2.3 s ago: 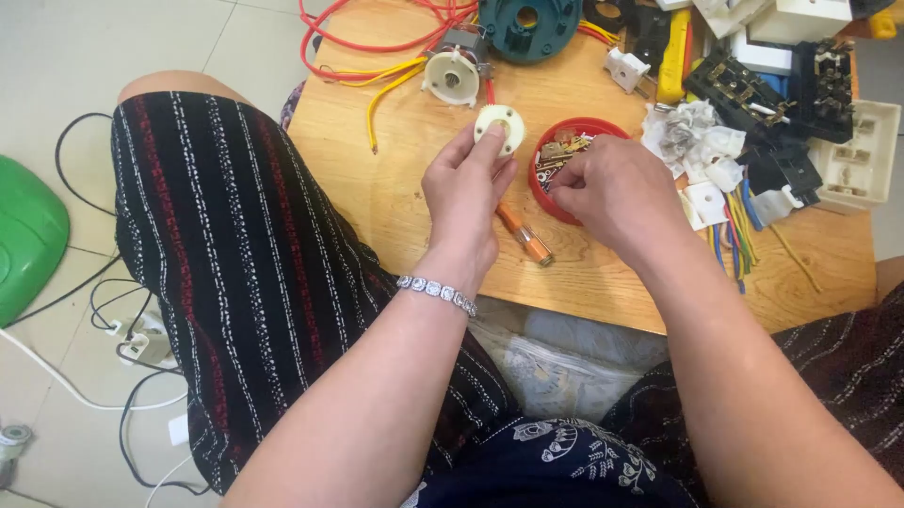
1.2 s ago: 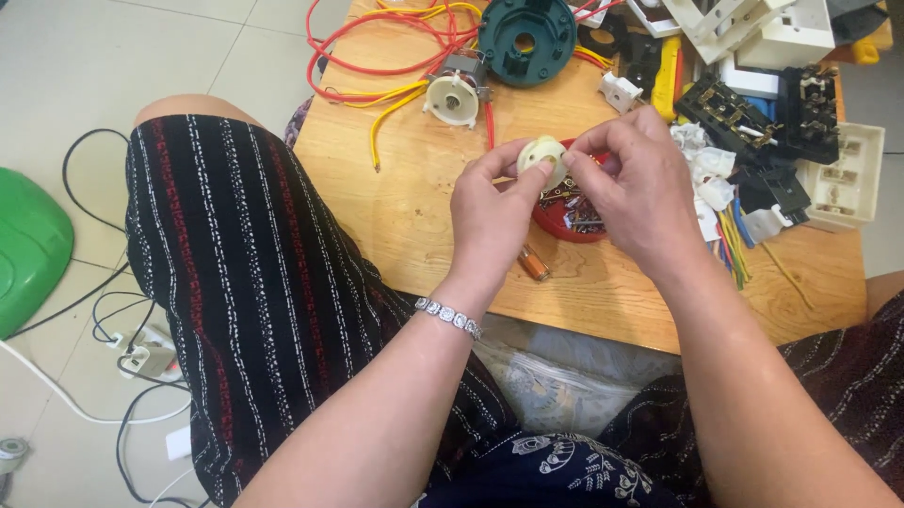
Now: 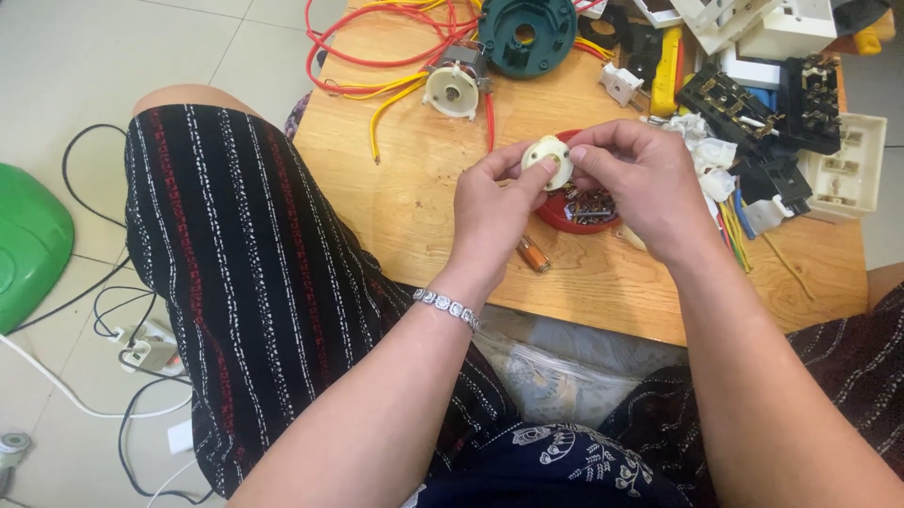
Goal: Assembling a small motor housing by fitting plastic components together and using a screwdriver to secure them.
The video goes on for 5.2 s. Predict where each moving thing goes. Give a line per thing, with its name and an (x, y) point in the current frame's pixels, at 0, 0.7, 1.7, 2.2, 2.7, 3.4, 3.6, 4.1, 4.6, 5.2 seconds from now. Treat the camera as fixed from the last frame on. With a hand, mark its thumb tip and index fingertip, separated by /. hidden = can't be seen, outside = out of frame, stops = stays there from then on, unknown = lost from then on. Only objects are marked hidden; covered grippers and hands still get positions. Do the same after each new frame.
white plastic gear: (547, 162) (548, 164) (541, 158) (552, 165) (551, 165) (552, 165) (555, 173) (551, 172) (505, 151) (509, 148)
left hand: (554, 163)/(537, 148) (555, 162)/(538, 151) (541, 156)/(525, 156) (561, 166)/(540, 155) (545, 156)/(532, 157) (544, 158)/(535, 159) (547, 161)/(538, 165) (540, 162)/(532, 166) (497, 142)/(487, 150) (502, 138)/(493, 146)
right hand: (577, 153)/(578, 145) (572, 155)/(577, 148) (560, 152)/(562, 149) (569, 162)/(566, 154) (565, 161)/(560, 152) (565, 143)/(565, 152) (561, 144)/(562, 158) (579, 144)/(567, 153) (605, 188)/(574, 190) (600, 187)/(598, 182)

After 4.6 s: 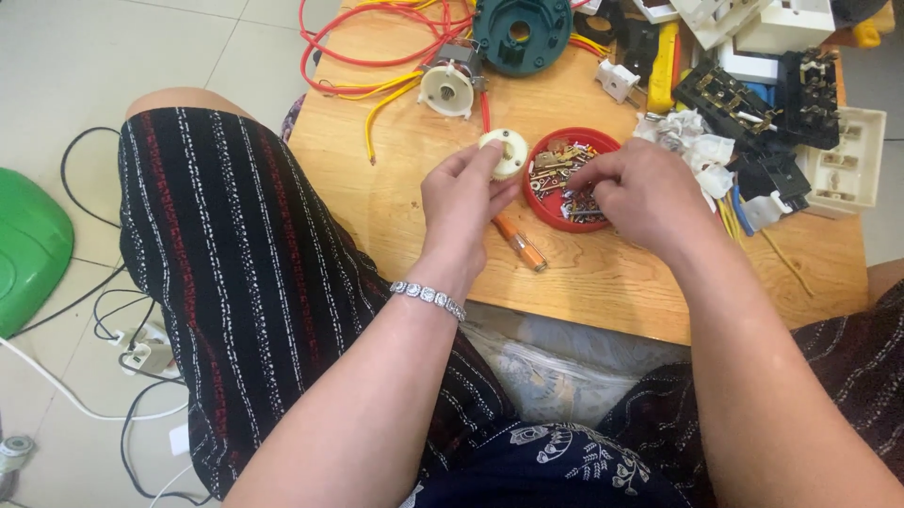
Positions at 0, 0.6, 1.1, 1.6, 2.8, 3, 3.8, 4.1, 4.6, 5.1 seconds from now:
right hand: (605, 189)/(574, 191) (600, 188)/(598, 183) (610, 184)/(605, 184) (602, 157)/(608, 147) (616, 174)/(611, 162) (618, 160)/(601, 150) (593, 197)/(553, 204) (587, 196)/(546, 195) (586, 198)/(547, 195) (593, 190)/(553, 190)

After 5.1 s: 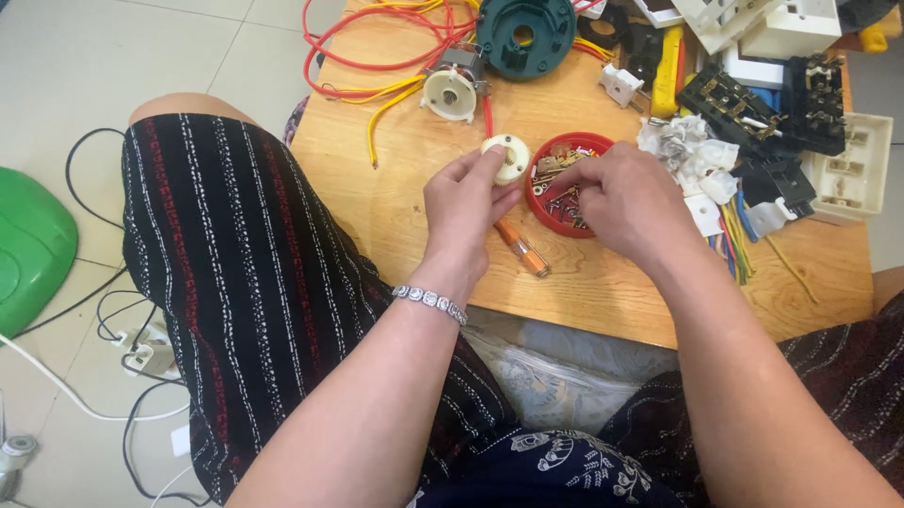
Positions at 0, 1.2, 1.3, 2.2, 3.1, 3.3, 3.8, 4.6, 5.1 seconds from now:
white plastic gear: (506, 158) (504, 155) (504, 155) (504, 160) (508, 158) (511, 159) (519, 160) (527, 163) (527, 162)
left hand: (497, 150)/(487, 155) (498, 150)/(489, 149) (496, 151)/(488, 150) (498, 155)/(489, 154) (502, 152)/(493, 154) (505, 155)/(497, 154) (513, 154)/(504, 153) (520, 157)/(505, 157) (519, 155)/(507, 160)
right hand: (592, 194)/(553, 194) (553, 204)/(551, 200) (555, 205)/(553, 201) (556, 205)/(555, 202) (569, 177)/(563, 179) (549, 166)/(545, 171) (545, 167)/(544, 170) (548, 167)/(549, 176) (548, 162)/(551, 174)

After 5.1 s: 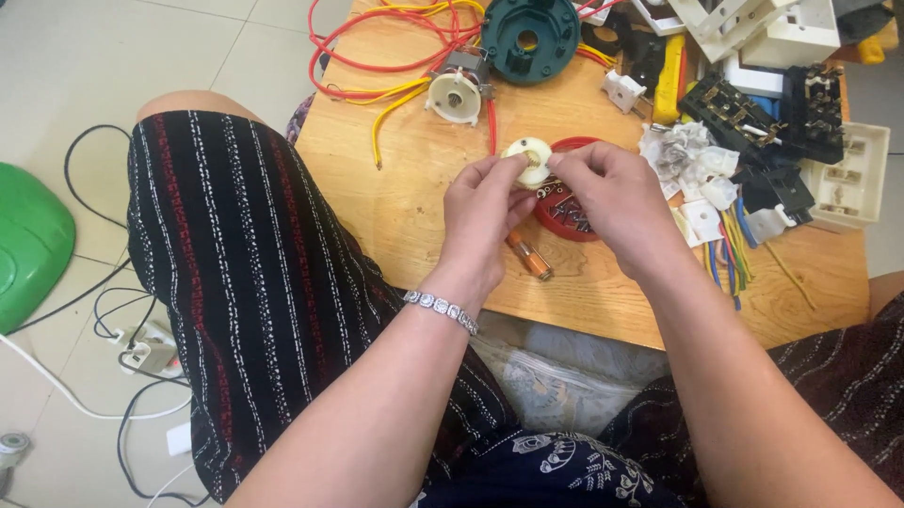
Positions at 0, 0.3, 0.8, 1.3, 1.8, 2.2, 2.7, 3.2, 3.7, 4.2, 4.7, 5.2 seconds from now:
white plastic gear: (530, 161) (535, 161) (536, 151) (547, 156) (545, 173) (546, 172) (551, 177) (549, 174) (549, 174) (552, 178) (514, 150) (503, 146)
left hand: (522, 154)/(510, 159) (531, 159)/(515, 158) (532, 154)/(519, 157) (556, 164)/(532, 159) (545, 157)/(534, 159) (543, 156)/(532, 157) (547, 163)/(533, 162) (543, 159)/(531, 160) (545, 159)/(532, 159) (550, 164)/(535, 164) (506, 140)/(495, 143) (496, 138)/(484, 143)
right hand: (552, 160)/(554, 173) (555, 161)/(557, 171) (543, 157)/(549, 159) (562, 161)/(566, 146) (558, 174)/(556, 158) (554, 162)/(550, 157) (555, 156)/(551, 166) (554, 155)/(547, 164) (560, 152)/(558, 164) (556, 152)/(558, 164) (602, 178)/(589, 164) (563, 205)/(553, 196)

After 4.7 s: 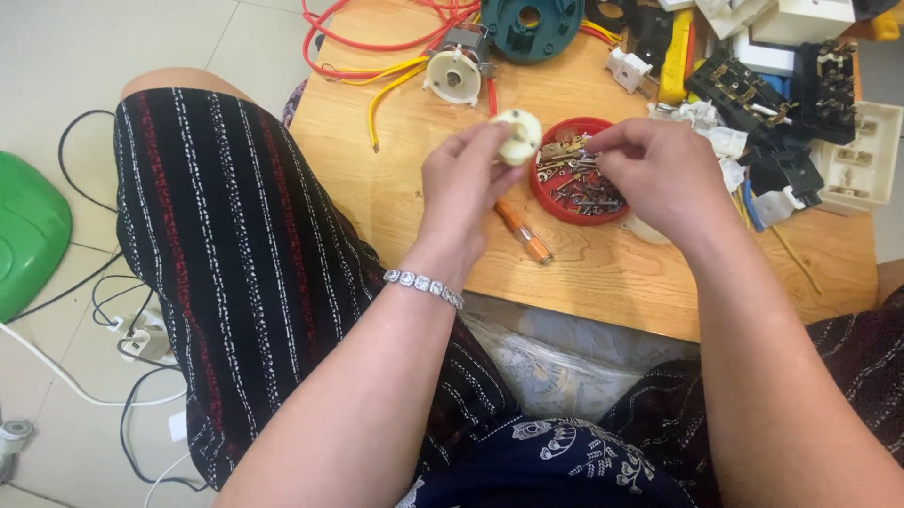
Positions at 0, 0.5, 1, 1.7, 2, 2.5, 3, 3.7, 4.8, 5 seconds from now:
white plastic gear: (517, 135) (506, 131) (507, 131) (518, 137) (518, 135) (523, 138) (528, 138) (540, 142) stops
left hand: (508, 124)/(497, 128) (498, 122)/(486, 129) (498, 122)/(488, 129) (509, 124)/(497, 130) (509, 125)/(497, 129) (513, 126)/(501, 131) (519, 126)/(505, 127) (532, 129)/(520, 127) (530, 127)/(517, 130) (523, 126)/(513, 129)
right hand: (608, 164)/(595, 150) (568, 192)/(557, 183) (569, 179)/(567, 170) (557, 147)/(561, 117) (555, 143)/(555, 125) (544, 151)/(549, 134) (545, 156)/(552, 143) (552, 154)/(568, 134) (551, 146)/(567, 125) (551, 141)/(565, 124)

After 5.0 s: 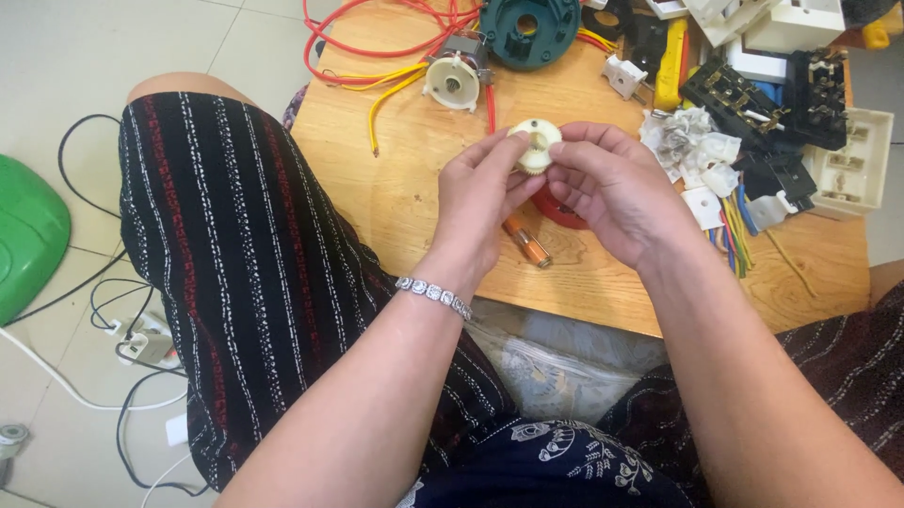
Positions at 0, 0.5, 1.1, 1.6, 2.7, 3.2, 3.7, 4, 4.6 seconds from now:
white plastic gear: (535, 145) (523, 141) (517, 143) (521, 145) (533, 146) (541, 153) stops
left hand: (523, 133)/(512, 135) (512, 128)/(499, 132) (510, 133)/(496, 137) (513, 134)/(498, 139) (519, 139)/(522, 132) (534, 150)/(529, 136) (539, 140)/(528, 132) (540, 138)/(529, 132) (531, 138)/(526, 135)
right hand: (551, 148)/(564, 131) (580, 140)/(570, 127) (597, 157)/(600, 94) (583, 144)/(602, 94) (562, 156)/(575, 110) (563, 166)/(578, 124) (557, 158)/(575, 134) stops

